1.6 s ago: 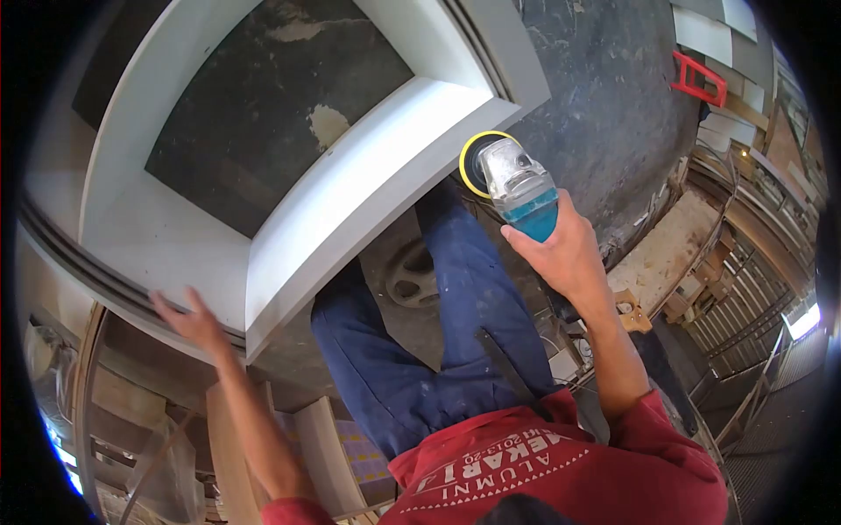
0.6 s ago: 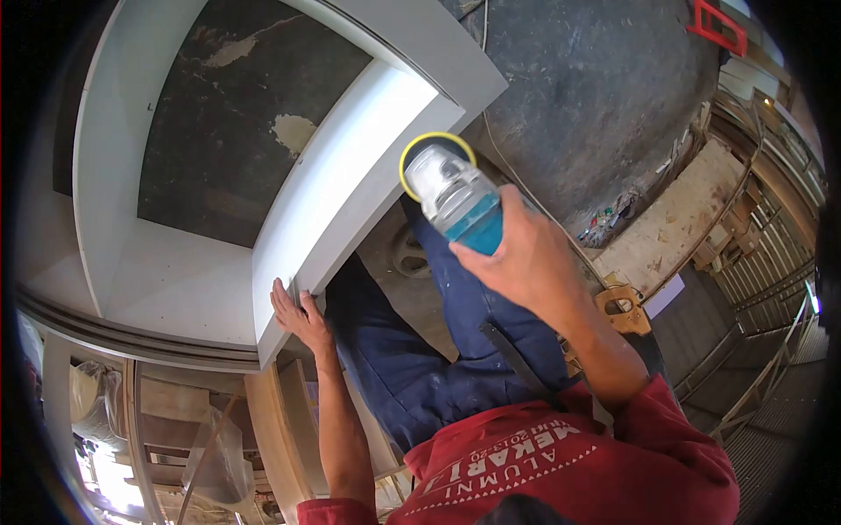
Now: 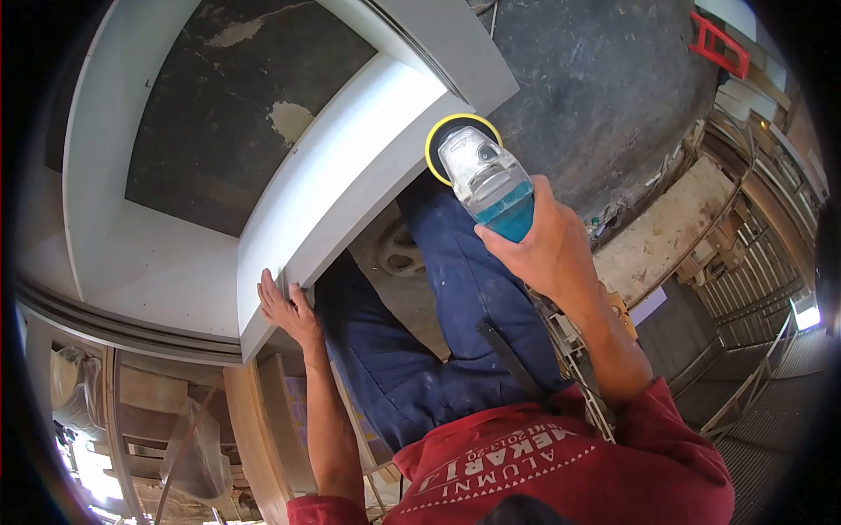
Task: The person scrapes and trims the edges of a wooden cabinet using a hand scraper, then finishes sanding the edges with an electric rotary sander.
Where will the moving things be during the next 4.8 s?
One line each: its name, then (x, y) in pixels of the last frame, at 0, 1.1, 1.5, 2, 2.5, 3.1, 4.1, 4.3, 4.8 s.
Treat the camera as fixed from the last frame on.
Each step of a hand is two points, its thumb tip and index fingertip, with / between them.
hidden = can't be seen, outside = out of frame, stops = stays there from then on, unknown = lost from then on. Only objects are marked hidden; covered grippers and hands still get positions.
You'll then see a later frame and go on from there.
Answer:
teal electric rotary sander with yellow disc: (489, 182) (438, 211) (445, 206) (412, 230) (475, 246) (528, 194) (482, 187) (477, 191) (446, 217)
left hand: (293, 285)/(266, 270) (296, 284)/(265, 270) (297, 284)/(265, 270) (291, 288)/(263, 273) (306, 252)/(296, 224) (398, 243)/(396, 214) (362, 328)/(329, 312) stops
right hand: (485, 228)/(524, 194) (444, 257)/(479, 218) (449, 253)/(483, 213) (418, 273)/(450, 234) (470, 298)/(503, 256) (525, 243)/(560, 207) (482, 233)/(519, 194) (480, 238)/(515, 199) (458, 258)/(491, 220)

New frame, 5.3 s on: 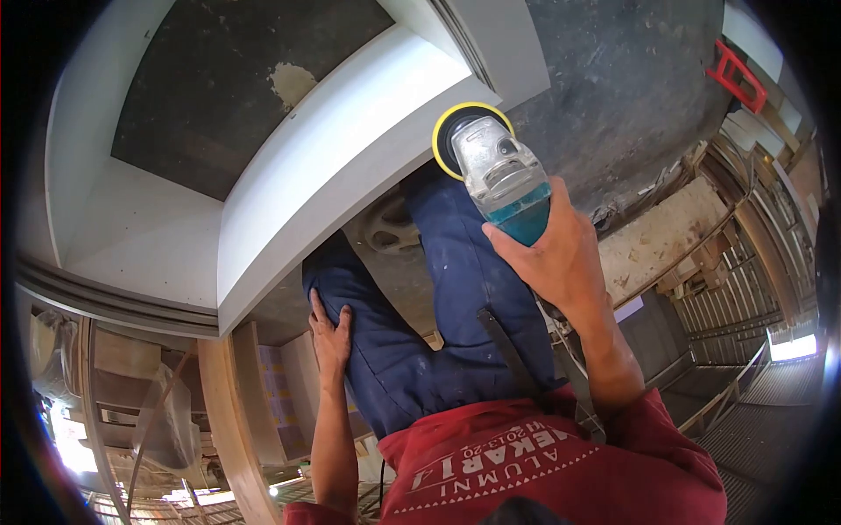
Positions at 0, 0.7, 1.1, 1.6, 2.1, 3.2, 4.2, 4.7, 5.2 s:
teal electric rotary sander with yellow disc: (501, 177) (425, 220) (488, 181) (355, 264) (366, 257) (284, 311) (279, 324) (279, 325) (373, 259)
left hand: (346, 309)/(311, 289) (340, 312)/(308, 293) (341, 311)/(307, 292) (329, 322)/(297, 303) (327, 322)/(298, 302) (291, 338)/(267, 326) (317, 349)/(295, 330) (315, 346)/(295, 325) (334, 332)/(310, 311)
right hand: (492, 228)/(533, 192) (427, 268)/(467, 231) (473, 232)/(511, 195) (362, 306)/(391, 273) (369, 304)/(402, 270) (296, 345)/(312, 314) (288, 355)/(301, 326) (287, 356)/(304, 334) (369, 303)/(405, 271)

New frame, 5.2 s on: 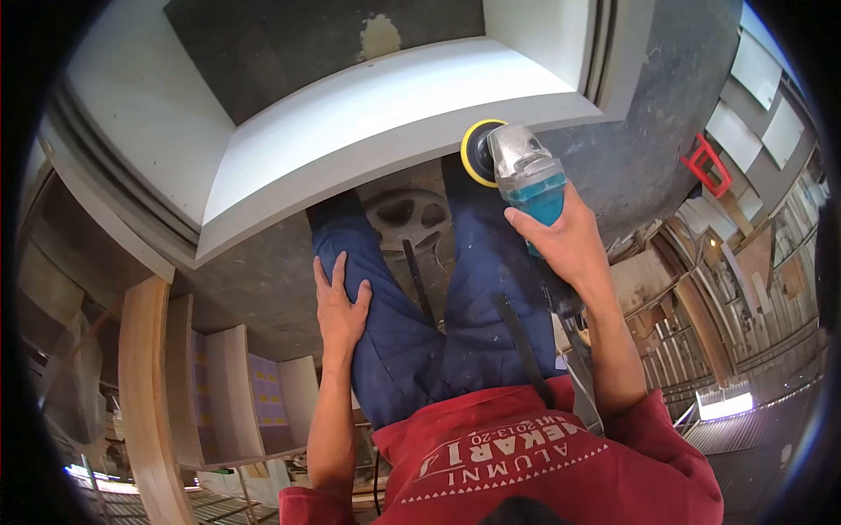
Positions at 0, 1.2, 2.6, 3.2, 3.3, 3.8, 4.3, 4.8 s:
teal electric rotary sander with yellow disc: (527, 173) (642, 196) (332, 242) (322, 239) (330, 236) (317, 241) (408, 206) (424, 206)
left hand: (365, 284)/(342, 253) (579, 153)/(596, 126) (287, 308)/(269, 282) (286, 303)/(268, 277) (285, 304)/(266, 279) (283, 301)/(266, 275) (287, 297)/(269, 272) (292, 296)/(275, 270)
right hand: (513, 212)/(542, 196) (635, 217)/(641, 203) (322, 286)/(354, 246) (308, 280)/(343, 246) (314, 278)/(351, 244) (306, 284)/(346, 254) (385, 249)/(428, 217) (405, 247)/(453, 225)

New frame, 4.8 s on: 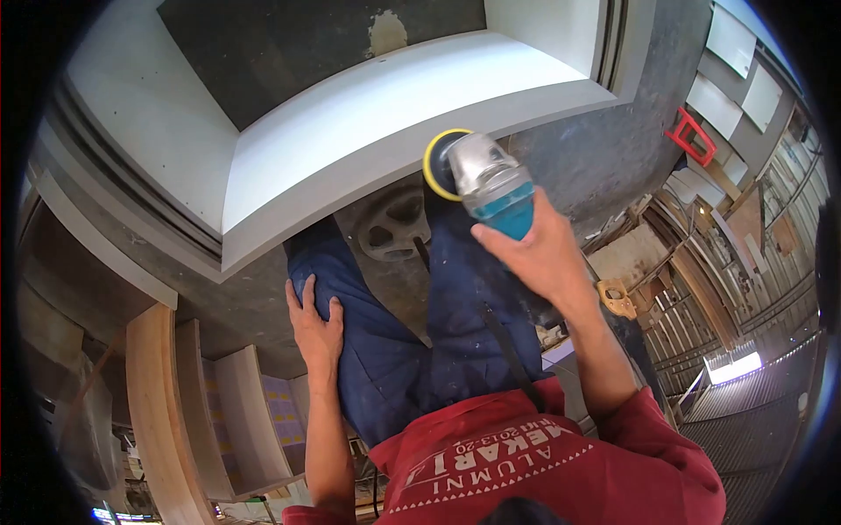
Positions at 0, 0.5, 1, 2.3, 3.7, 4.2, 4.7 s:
teal electric rotary sander with yellow disc: (491, 188) (622, 174) (647, 190) (628, 139) (531, 171) (387, 221) (385, 229)
left hand: (333, 301)/(310, 276) (435, 187)/(425, 140) (565, 144)/(569, 102) (451, 178)/(428, 131) (358, 296)/(342, 269) (341, 325)/(311, 302) (327, 320)/(298, 298)
right hand: (481, 228)/(517, 205) (612, 202)/(617, 181) (644, 209)/(641, 196) (627, 162)/(637, 156) (523, 208)/(544, 183) (385, 269)/(418, 227) (384, 281)/(416, 238)

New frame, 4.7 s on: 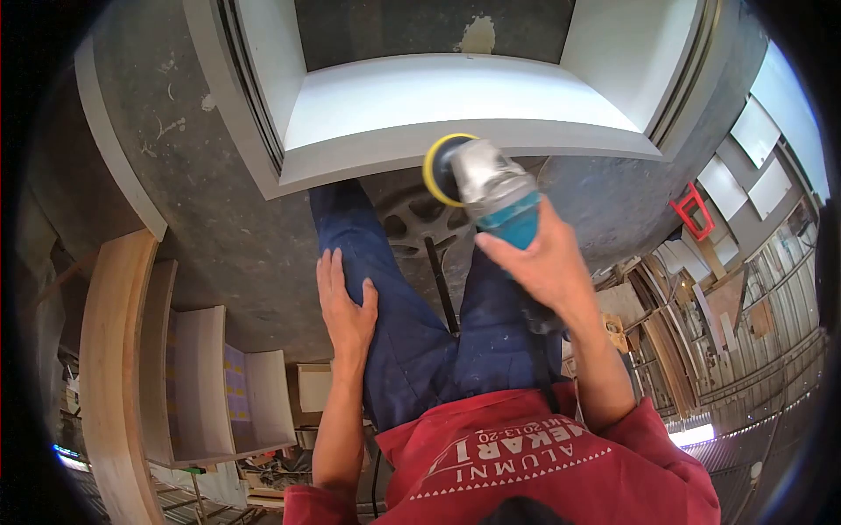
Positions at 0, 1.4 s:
teal electric rotary sander with yellow disc: (495, 193) (614, 224)
left hand: (367, 281)/(341, 249) (413, 183)/(419, 141)
right hand: (484, 240)/(517, 211) (600, 254)/(609, 229)

